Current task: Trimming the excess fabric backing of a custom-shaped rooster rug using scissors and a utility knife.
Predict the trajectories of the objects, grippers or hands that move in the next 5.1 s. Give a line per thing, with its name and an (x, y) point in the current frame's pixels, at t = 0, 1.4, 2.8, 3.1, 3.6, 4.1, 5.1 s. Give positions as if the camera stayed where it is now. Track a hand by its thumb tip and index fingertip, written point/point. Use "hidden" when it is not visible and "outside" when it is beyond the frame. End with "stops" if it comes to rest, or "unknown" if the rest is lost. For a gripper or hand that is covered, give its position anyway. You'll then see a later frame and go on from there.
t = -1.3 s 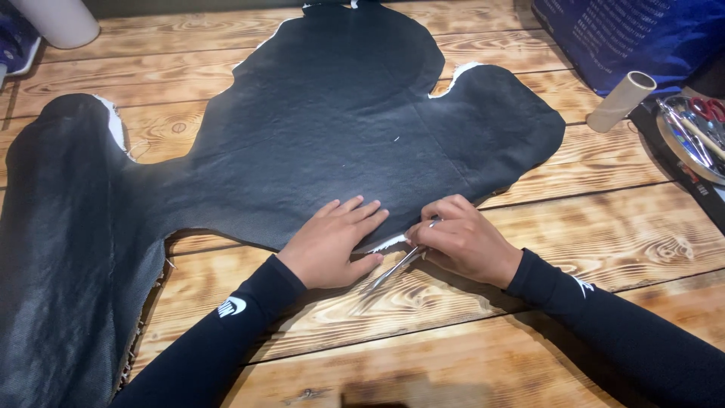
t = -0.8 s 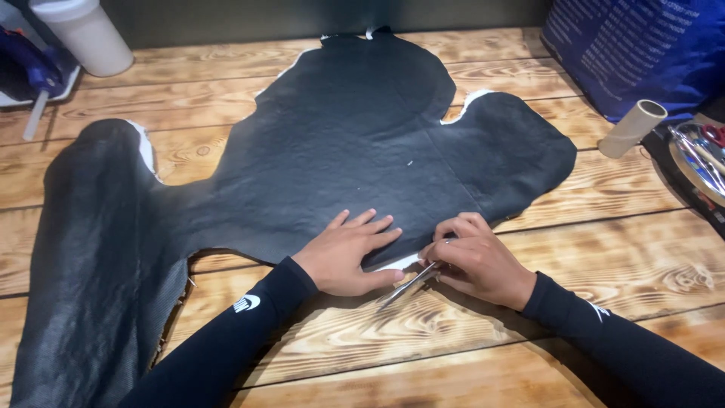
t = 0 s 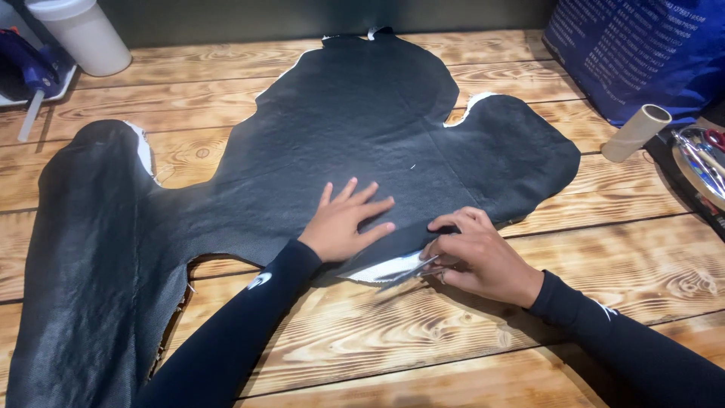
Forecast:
metal scissors: (412, 273) (412, 280) (511, 239) (471, 256) (474, 256) (479, 272) (458, 245)
left hand: (392, 227)/(388, 198) (394, 266)/(401, 247) (393, 261)/(402, 250) (412, 269)/(406, 242) (391, 252)/(395, 246) (413, 269)/(409, 255) (411, 251)/(408, 251)
right hand: (441, 276)/(432, 261) (430, 277)/(433, 258) (506, 286)/(507, 277) (505, 298)/(496, 271) (512, 280)/(506, 248) (525, 304)/(531, 276) (509, 274)/(507, 238)

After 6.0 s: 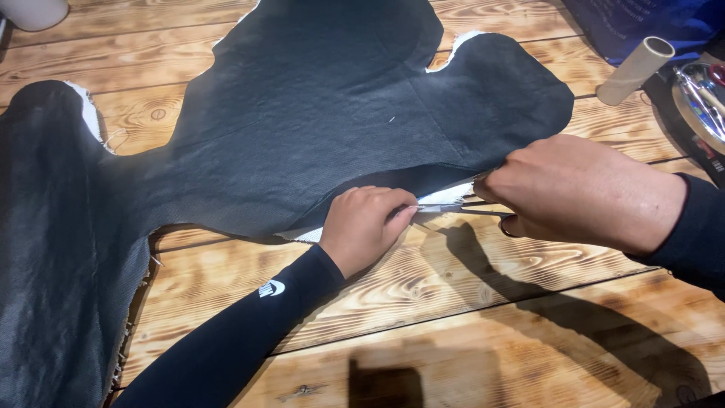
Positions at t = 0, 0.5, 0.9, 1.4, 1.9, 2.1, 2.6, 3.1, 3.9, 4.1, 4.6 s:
right hand: (516, 227)/(520, 200) (506, 209)/(507, 196) (505, 216)/(501, 196) (504, 218)/(510, 196) (505, 219)/(519, 195) (499, 217)/(511, 195) (501, 223)/(498, 192) (498, 224)/(489, 187) (515, 217)/(501, 188) (515, 211)/(497, 187) (519, 210)/(522, 189)

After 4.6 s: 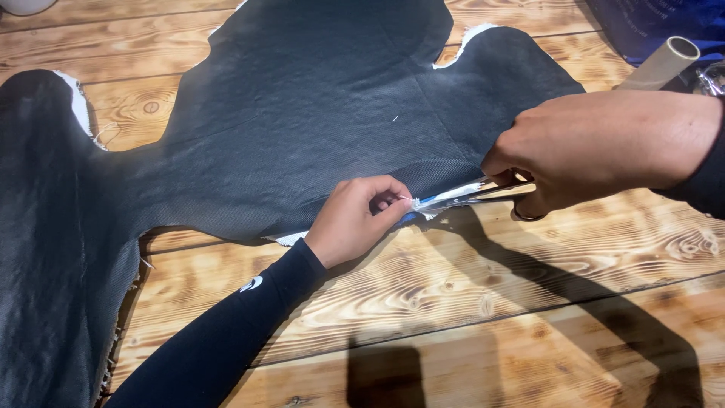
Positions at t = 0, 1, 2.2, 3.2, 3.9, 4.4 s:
metal scissors: (464, 198) (457, 199) (460, 199) (461, 201) (457, 206) (452, 206)
left hand: (412, 203)/(410, 204) (409, 201)/(409, 202) (408, 210)/(406, 199) (399, 205)/(395, 192) (395, 207)/(390, 192) (390, 207)/(386, 193)
right hand: (523, 213)/(528, 191) (508, 210)/(518, 190) (506, 215)/(514, 195) (506, 216)/(509, 201) (501, 222)/(509, 207) (495, 222)/(494, 213)

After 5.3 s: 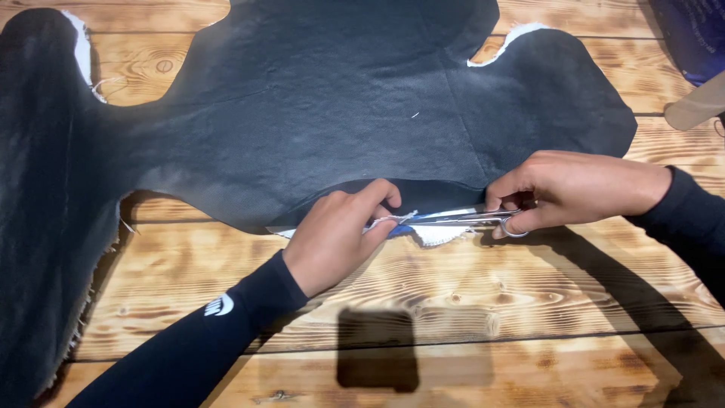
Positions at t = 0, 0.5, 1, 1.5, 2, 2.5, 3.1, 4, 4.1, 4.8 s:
metal scissors: (459, 219) (448, 223) (445, 223) (445, 224) (446, 225) (444, 224) stops
left hand: (396, 221)/(393, 201) (380, 218)/(378, 209) stops
right hand: (504, 239)/(497, 232) (491, 238)/(482, 229) (485, 245)/(474, 235) (482, 245)/(474, 237) (482, 245)/(477, 234) (480, 243)/(480, 230) (480, 243)/(479, 232) (475, 247)/(472, 237) stops

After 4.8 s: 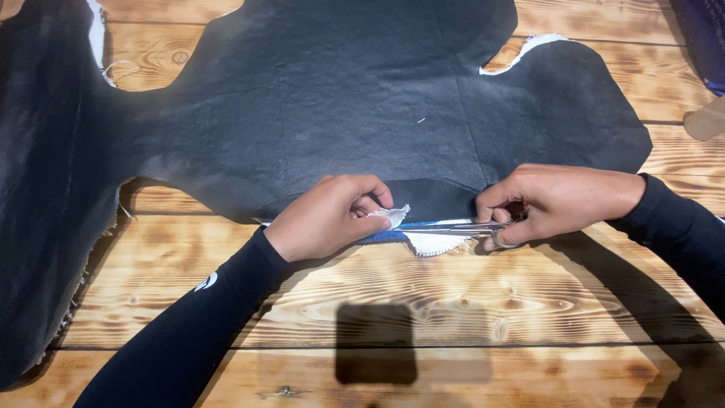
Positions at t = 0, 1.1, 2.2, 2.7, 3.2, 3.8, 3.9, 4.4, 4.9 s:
right hand: (487, 254)/(486, 243) (489, 251)/(486, 243) (488, 247)/(491, 234) (490, 254)/(488, 244) (493, 249)/(494, 241) (491, 254)/(501, 244) (494, 253)/(490, 247) (495, 250)/(492, 244) (498, 251)/(496, 247)

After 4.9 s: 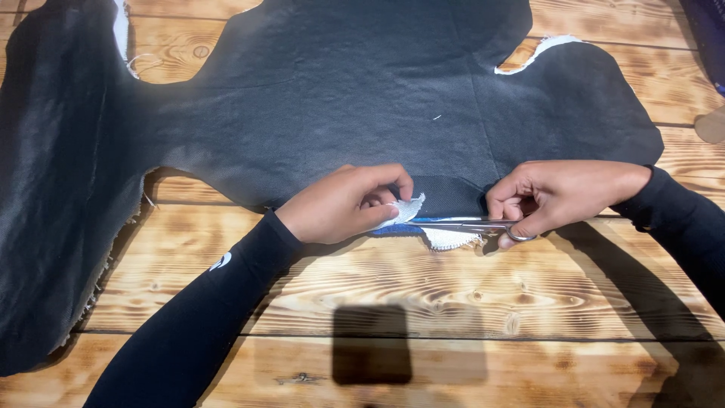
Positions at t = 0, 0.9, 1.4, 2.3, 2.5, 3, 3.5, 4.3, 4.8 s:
left hand: (400, 213)/(404, 201) (391, 210)/(405, 205) (395, 215)/(401, 216) (402, 216)/(405, 209) stops

